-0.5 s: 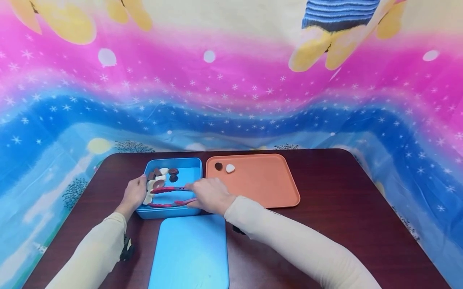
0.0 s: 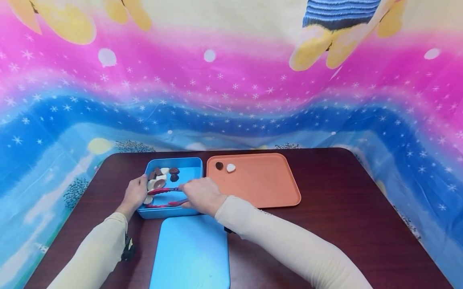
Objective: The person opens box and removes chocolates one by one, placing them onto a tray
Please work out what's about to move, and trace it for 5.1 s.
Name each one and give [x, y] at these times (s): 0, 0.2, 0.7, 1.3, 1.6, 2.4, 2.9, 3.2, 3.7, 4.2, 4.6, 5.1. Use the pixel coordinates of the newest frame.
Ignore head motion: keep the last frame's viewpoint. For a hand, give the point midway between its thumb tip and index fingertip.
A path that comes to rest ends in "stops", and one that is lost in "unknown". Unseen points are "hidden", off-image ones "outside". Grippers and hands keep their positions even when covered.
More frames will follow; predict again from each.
red kitchen tongs: [172, 197] [172, 198] [175, 197] [184, 193] [192, 189] [219, 188] [238, 187] [254, 186] [273, 184] [280, 183] [278, 177] [253, 183]
white chocolate piece: [148, 200] [148, 200] [150, 196] [156, 188] [163, 184] [190, 177] [208, 175] [224, 173] [246, 172] [255, 171] stops
right hand: [182, 201] [182, 201] [185, 200] [195, 197] [205, 194] [231, 194] [251, 194] [266, 194] [284, 192] [292, 189] [290, 183] [263, 191]

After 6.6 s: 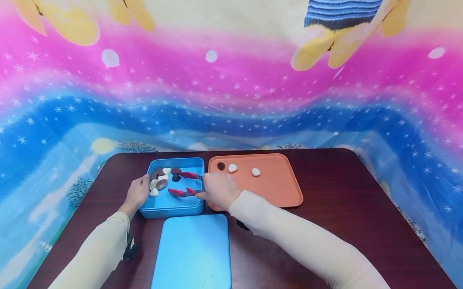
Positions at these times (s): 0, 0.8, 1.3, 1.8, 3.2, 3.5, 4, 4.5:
red kitchen tongs: [193, 185] [191, 182] [190, 181] [193, 178] [244, 194] [253, 193] [261, 189] [262, 187]
round dark chocolate: [176, 178] [175, 178] [172, 176] [170, 171] [215, 180] [226, 179] [236, 176] [240, 175]
right hand: [204, 197] [200, 191] [201, 190] [204, 184] [257, 202] [266, 201] [270, 197] [272, 194]

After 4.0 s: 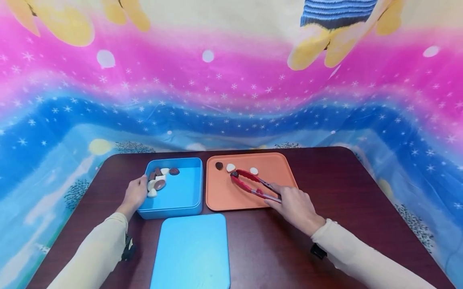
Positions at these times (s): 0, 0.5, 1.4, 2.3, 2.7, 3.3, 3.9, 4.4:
red kitchen tongs: [260, 187] [260, 185] [232, 183] [202, 180] [197, 179] [193, 177] [189, 179] [189, 179]
right hand: [269, 195] [270, 192] [242, 189] [212, 186] [205, 184] [199, 180] [198, 187] [197, 187]

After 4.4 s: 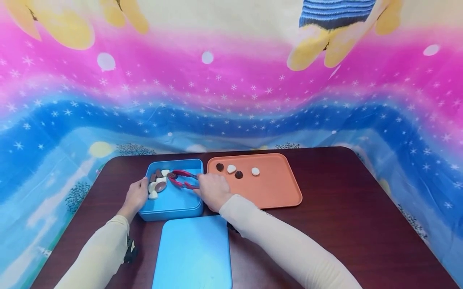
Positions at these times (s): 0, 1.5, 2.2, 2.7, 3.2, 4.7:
red kitchen tongs: [190, 181] [202, 188] [219, 195] [238, 193] [245, 194] [200, 189]
oval brown chocolate: [172, 176] [176, 179] [190, 182] [211, 181] [220, 184] hidden
right hand: [198, 188] [212, 194] [231, 201] [251, 200] [255, 200] [208, 195]

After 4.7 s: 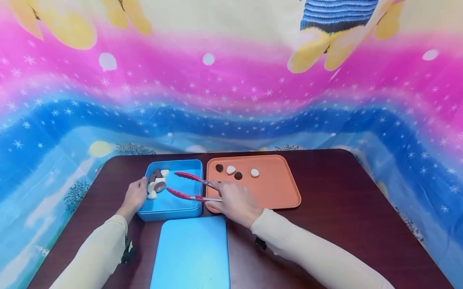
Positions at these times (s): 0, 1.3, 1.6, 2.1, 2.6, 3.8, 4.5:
red kitchen tongs: [200, 189] [180, 191] [180, 190] [181, 191] [182, 190] [182, 189] [193, 186]
oval milk chocolate: [160, 187] [160, 185] [160, 185] [161, 184] [161, 181] [162, 181] [167, 174]
right hand: [208, 195] [190, 195] [190, 194] [191, 195] [191, 196] [192, 194] [202, 192]

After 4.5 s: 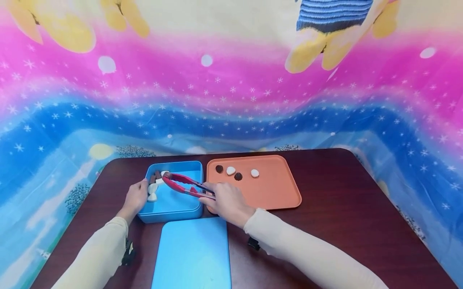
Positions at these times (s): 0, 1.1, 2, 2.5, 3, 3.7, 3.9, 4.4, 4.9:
red kitchen tongs: [193, 187] [242, 197] [271, 201] [285, 199] [293, 190] [292, 185] [293, 185] [298, 179] [298, 176]
oval milk chocolate: [167, 175] [214, 180] [244, 184] [257, 181] [268, 172] [270, 169] [271, 169] [274, 173] [274, 173]
right hand: [202, 193] [253, 202] [282, 208] [297, 205] [304, 196] [302, 189] [304, 189] [309, 186] [310, 183]

